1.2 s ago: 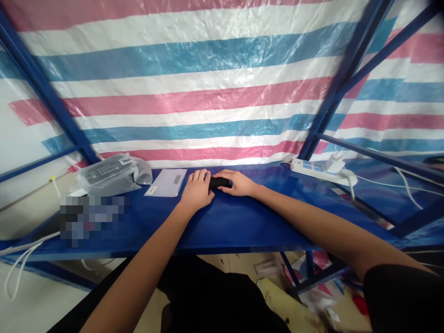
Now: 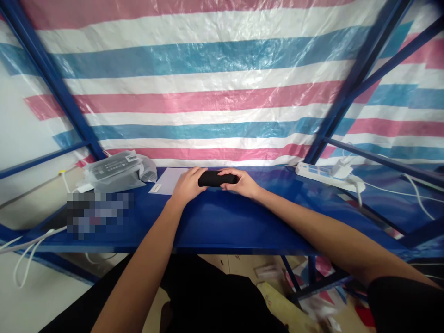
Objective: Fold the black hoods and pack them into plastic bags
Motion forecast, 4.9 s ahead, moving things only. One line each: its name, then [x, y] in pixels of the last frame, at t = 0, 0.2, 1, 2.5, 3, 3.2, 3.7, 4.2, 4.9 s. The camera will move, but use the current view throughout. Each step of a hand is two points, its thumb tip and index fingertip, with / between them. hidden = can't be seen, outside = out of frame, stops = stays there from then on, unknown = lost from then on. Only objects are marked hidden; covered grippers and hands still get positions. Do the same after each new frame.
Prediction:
frosted plastic bag: [167, 181] [168, 180] [194, 178] [202, 188] [205, 185] [207, 185] [213, 188] [210, 183] [214, 179]
left hand: [204, 184]/[208, 171] [190, 179]/[187, 175] [201, 187]/[199, 173] [214, 195]/[215, 177] [212, 190]/[213, 174] [215, 189]/[214, 171] [215, 187]/[220, 177] [207, 174]/[211, 172] [210, 179]/[210, 176]
right hand: [222, 187]/[220, 175] [227, 182]/[226, 171] [222, 186]/[219, 174] [221, 193]/[212, 193] [225, 184]/[216, 173] [223, 185]/[222, 173] [219, 186]/[220, 180] [220, 188]/[215, 174] [230, 176]/[225, 176]

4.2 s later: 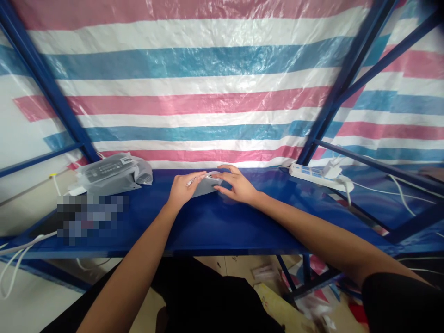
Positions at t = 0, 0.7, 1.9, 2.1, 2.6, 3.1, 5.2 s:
frosted plastic bag: [205, 185] [209, 181] [213, 188] [215, 182] [209, 177] [153, 171] [150, 175]
left hand: [202, 176]/[206, 173] [206, 181]/[206, 178] [216, 188]/[224, 180] [213, 185]/[220, 178] [198, 172]/[202, 175] [147, 169]/[146, 161] unknown
right hand: [216, 189]/[211, 176] [225, 178]/[220, 177] [217, 191]/[210, 189] [224, 182]/[218, 181] [234, 170]/[231, 169] [227, 181]/[225, 177] [225, 185]/[222, 181]

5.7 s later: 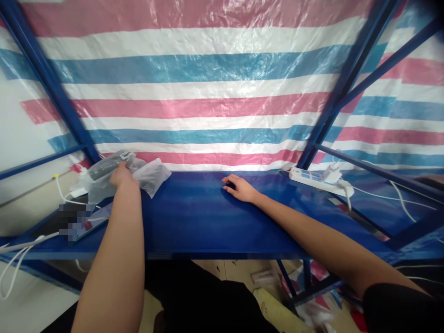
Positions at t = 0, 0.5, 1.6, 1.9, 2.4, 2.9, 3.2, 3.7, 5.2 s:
frosted plastic bag with printing: [109, 166] [186, 155] [218, 180] [219, 179] [217, 176] [217, 175] [218, 176] [217, 176] [216, 181]
left hand: [126, 161]/[125, 161] [170, 150]/[173, 150] [220, 186]/[222, 184] [216, 182]/[217, 184] [202, 175]/[205, 177] [203, 177]/[204, 175] [202, 177]/[204, 178] [202, 186]/[202, 186] [206, 179]/[207, 179]
right hand: [225, 188]/[222, 184] [222, 190]/[223, 170] [225, 184]/[222, 183] [225, 182]/[222, 182] [231, 174]/[231, 175] [232, 174]/[232, 176] [232, 174]/[232, 176] [233, 176]/[231, 178] [229, 180]/[222, 174]

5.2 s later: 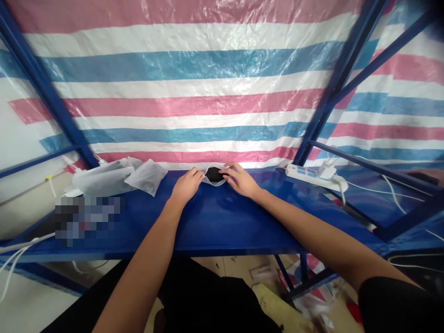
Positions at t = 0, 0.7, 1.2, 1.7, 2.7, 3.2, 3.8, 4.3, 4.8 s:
frosted plastic bag with printing: [213, 179] [216, 176] [207, 172] [202, 172] [201, 171] [175, 170] [183, 179] [185, 184] [185, 185]
black hood with orange logo: [214, 174] [223, 175] [224, 168] [224, 173] [241, 141] [235, 173] [236, 186] [241, 188] [241, 202]
left hand: [203, 177]/[204, 178] [211, 184]/[213, 172] [199, 174]/[193, 183] [199, 175]/[199, 173] [182, 167]/[184, 172] [185, 175]/[189, 171] [202, 184]/[191, 178] [192, 181]/[188, 179] unknown
right hand: [226, 178]/[219, 172] [225, 181]/[222, 175] [228, 175]/[227, 168] [229, 182]/[226, 171] [250, 150]/[245, 152] [233, 182]/[237, 174] [234, 187]/[232, 182] [248, 170]/[241, 174] [233, 191]/[230, 191]

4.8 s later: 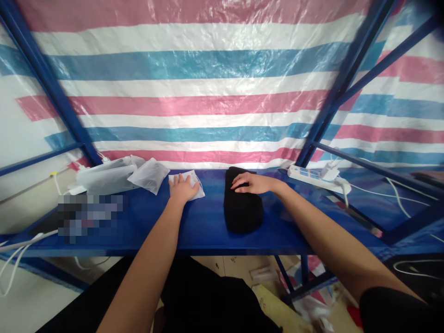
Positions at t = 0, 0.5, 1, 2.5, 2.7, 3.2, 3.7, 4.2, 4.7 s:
black hood with orange logo: [243, 202] [245, 203] [245, 204] [258, 194] stops
right hand: [236, 191]/[232, 191] [236, 184]/[252, 195] [235, 181]/[233, 171] [212, 187]/[208, 182] [216, 178]/[212, 179] [219, 171]/[220, 174] stops

